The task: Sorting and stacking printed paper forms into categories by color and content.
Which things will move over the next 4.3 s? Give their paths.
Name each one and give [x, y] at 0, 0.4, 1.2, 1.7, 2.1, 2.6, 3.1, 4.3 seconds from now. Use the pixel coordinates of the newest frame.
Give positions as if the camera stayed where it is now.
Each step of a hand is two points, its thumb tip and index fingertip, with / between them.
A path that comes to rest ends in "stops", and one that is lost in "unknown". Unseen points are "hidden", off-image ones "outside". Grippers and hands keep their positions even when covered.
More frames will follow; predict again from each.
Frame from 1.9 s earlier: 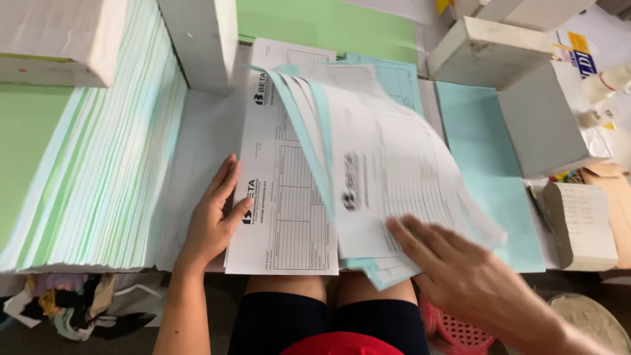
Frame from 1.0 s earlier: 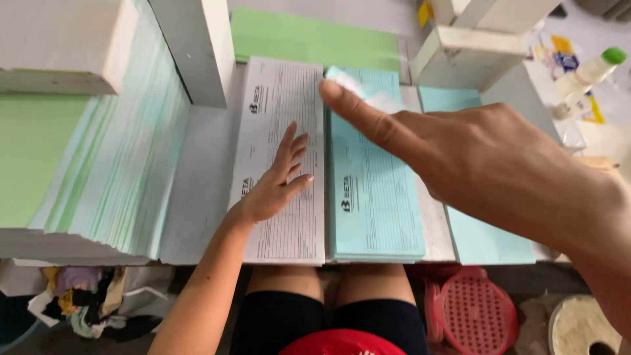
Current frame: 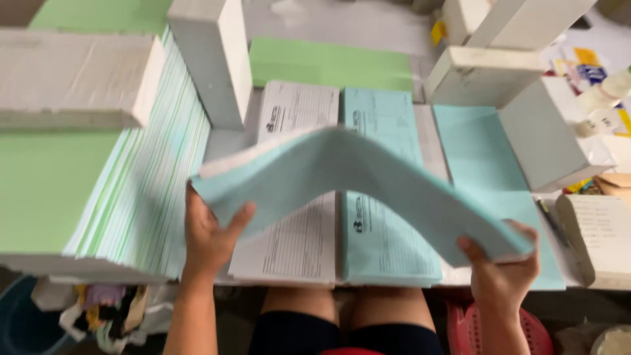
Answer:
bundle of white and blue printed forms: [350, 163] [379, 188] [451, 182] [553, 117] [538, 78] [502, 92] [540, 152] [504, 197]
left hand: [252, 206]/[222, 172] [251, 209]/[236, 176] [411, 124]/[435, 107] [497, 48]/outside [449, 110]/[448, 92] [400, 158]/[399, 142] [473, 184]/[469, 158] [484, 185]/[447, 155]
right hand: [464, 239]/[497, 226] [466, 240]/[518, 214] [460, 143]/[467, 106] outside [504, 136]/[507, 117] [458, 166]/[457, 164] [589, 215]/outside [531, 281]/[511, 258]

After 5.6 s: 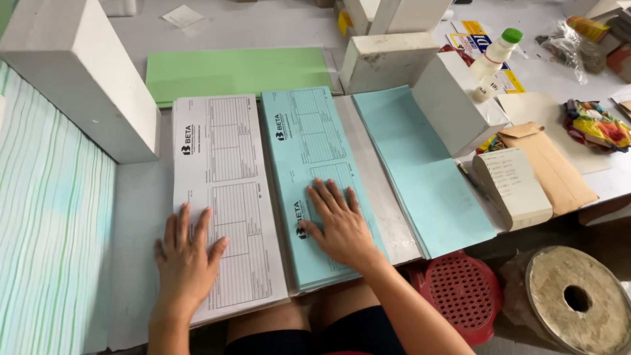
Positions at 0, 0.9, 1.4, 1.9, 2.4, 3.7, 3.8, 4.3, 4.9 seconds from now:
bundle of white and blue printed forms: hidden hidden hidden [220, 198] [218, 197] [270, 176] [300, 168] [341, 170] [345, 172]
left hand: [225, 239]/[208, 210] [207, 235]/[191, 205] [150, 234]/[163, 209] [154, 239]/[168, 217] [128, 266]/[154, 238] [131, 275]/[162, 248] [135, 279]/[163, 251] [138, 276]/[166, 251] [136, 274]/[168, 247]
right hand: [303, 223]/[312, 187] [301, 222]/[309, 189] [299, 223]/[300, 196] [239, 309]/[232, 278] [245, 292]/[242, 288] [332, 282]/[322, 250] [347, 287]/[340, 236] [367, 264]/[357, 251] [366, 255]/[369, 248]

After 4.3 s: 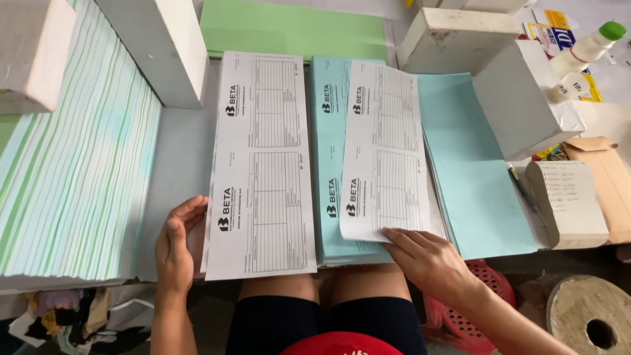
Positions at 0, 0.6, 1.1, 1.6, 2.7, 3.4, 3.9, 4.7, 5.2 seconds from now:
bundle of white and blue printed forms: [386, 153] [389, 156] [412, 100] [240, 160] [379, 152] [355, 109] [264, 155] [337, 147] [382, 150]
left hand: [173, 218]/[200, 200] [172, 216]/[202, 196] [167, 221]/[196, 196] [163, 219]/[188, 194] [166, 221]/[196, 199] [160, 224]/[190, 200] [166, 225]/[181, 213] [259, 265]/[260, 257] [262, 262]/[253, 260]
right hand: [397, 254]/[390, 238] [396, 245]/[400, 238] [441, 141]/[433, 101] [273, 273]/[276, 257] [389, 254]/[384, 248] [347, 184]/[314, 151] [257, 268]/[257, 260] [372, 242]/[332, 229] [392, 251]/[378, 237]

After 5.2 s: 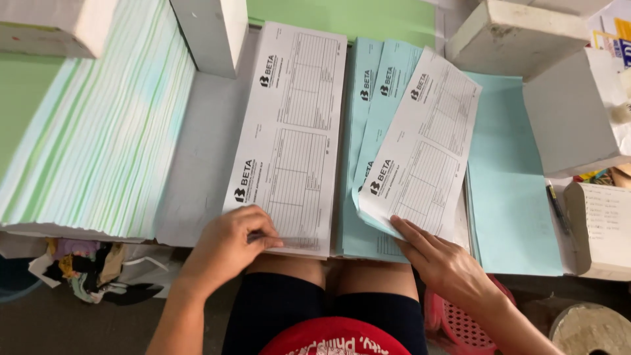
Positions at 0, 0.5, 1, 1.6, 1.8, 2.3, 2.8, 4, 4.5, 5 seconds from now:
bundle of white and blue printed forms: [419, 146] [426, 150] [421, 138] [326, 126] [348, 106] [402, 151] [406, 151] [322, 113] [393, 155] [411, 134]
left hand: [280, 245]/[271, 241] [280, 232]/[276, 226] [278, 234]/[280, 227] [276, 232]/[276, 211] [287, 261]/[286, 220] [277, 239]/[273, 239] [281, 244]/[274, 237] [279, 229]/[271, 205] [270, 248]/[278, 231] [255, 243]/[254, 234]
right hand: [414, 253]/[402, 238] [415, 244]/[424, 236] [453, 209]/[455, 188] [307, 226]/[300, 218] [414, 152]/[412, 123] [416, 267]/[414, 258] [431, 229]/[428, 235] [344, 191]/[333, 181] [387, 282]/[401, 264] [442, 210]/[449, 165]

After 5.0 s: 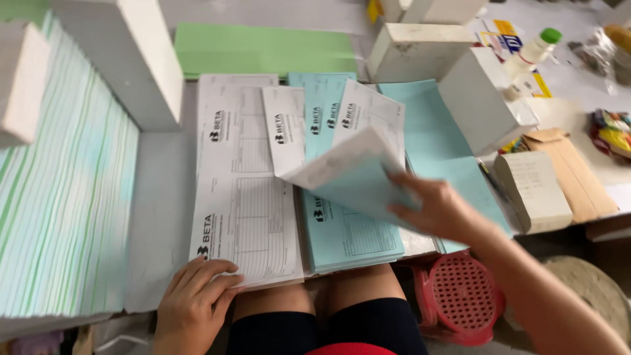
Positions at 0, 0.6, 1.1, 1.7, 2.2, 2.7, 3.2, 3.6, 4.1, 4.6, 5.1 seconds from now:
bundle of white and blue printed forms: [350, 153] [260, 176] [322, 170] [338, 161] [353, 125] [251, 162] [321, 166] [335, 163] [332, 164] [334, 96] [254, 163]
left hand: [236, 286]/[233, 278] [249, 277]/[245, 273] [249, 295]/[249, 274] [245, 276]/[245, 271] [246, 275]/[246, 267] [248, 266]/[245, 261] [251, 288]/[248, 271] [244, 278]/[241, 272] [246, 278]/[239, 274] [245, 278]/[234, 278] [255, 272]/[243, 251]
right hand: [393, 210]/[388, 171] [283, 281]/[276, 268] [377, 250]/[363, 220] [371, 248]/[370, 239] [405, 148]/[402, 106] [286, 263]/[285, 257] [369, 255]/[371, 247] [369, 259]/[376, 258] [375, 228]/[376, 222] [397, 119]/[358, 87] [300, 236]/[293, 234]

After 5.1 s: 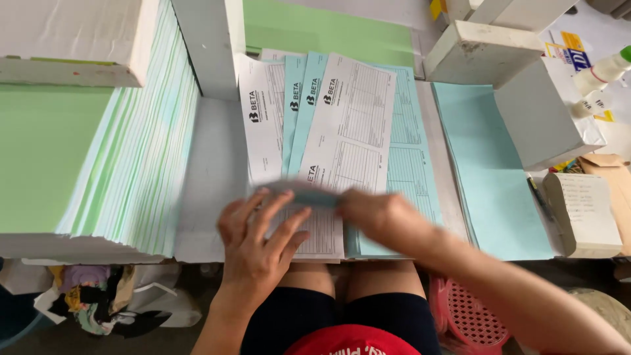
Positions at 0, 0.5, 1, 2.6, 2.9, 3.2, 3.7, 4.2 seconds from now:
bundle of white and blue printed forms: [320, 133] [386, 149] [391, 136] [399, 74] [420, 56] [404, 87] [364, 128] [390, 174]
left hand: [309, 236]/[305, 213] [297, 258]/[296, 241] [301, 254]/[295, 245] [302, 208]/[278, 149] [258, 122]/[225, 95] [241, 130]/[217, 114] [236, 162]/[192, 127] [261, 216]/[220, 170]
right hand: [352, 212]/[346, 209] [414, 262]/[396, 252] [429, 222]/[408, 212] [476, 99]/[434, 55] unknown

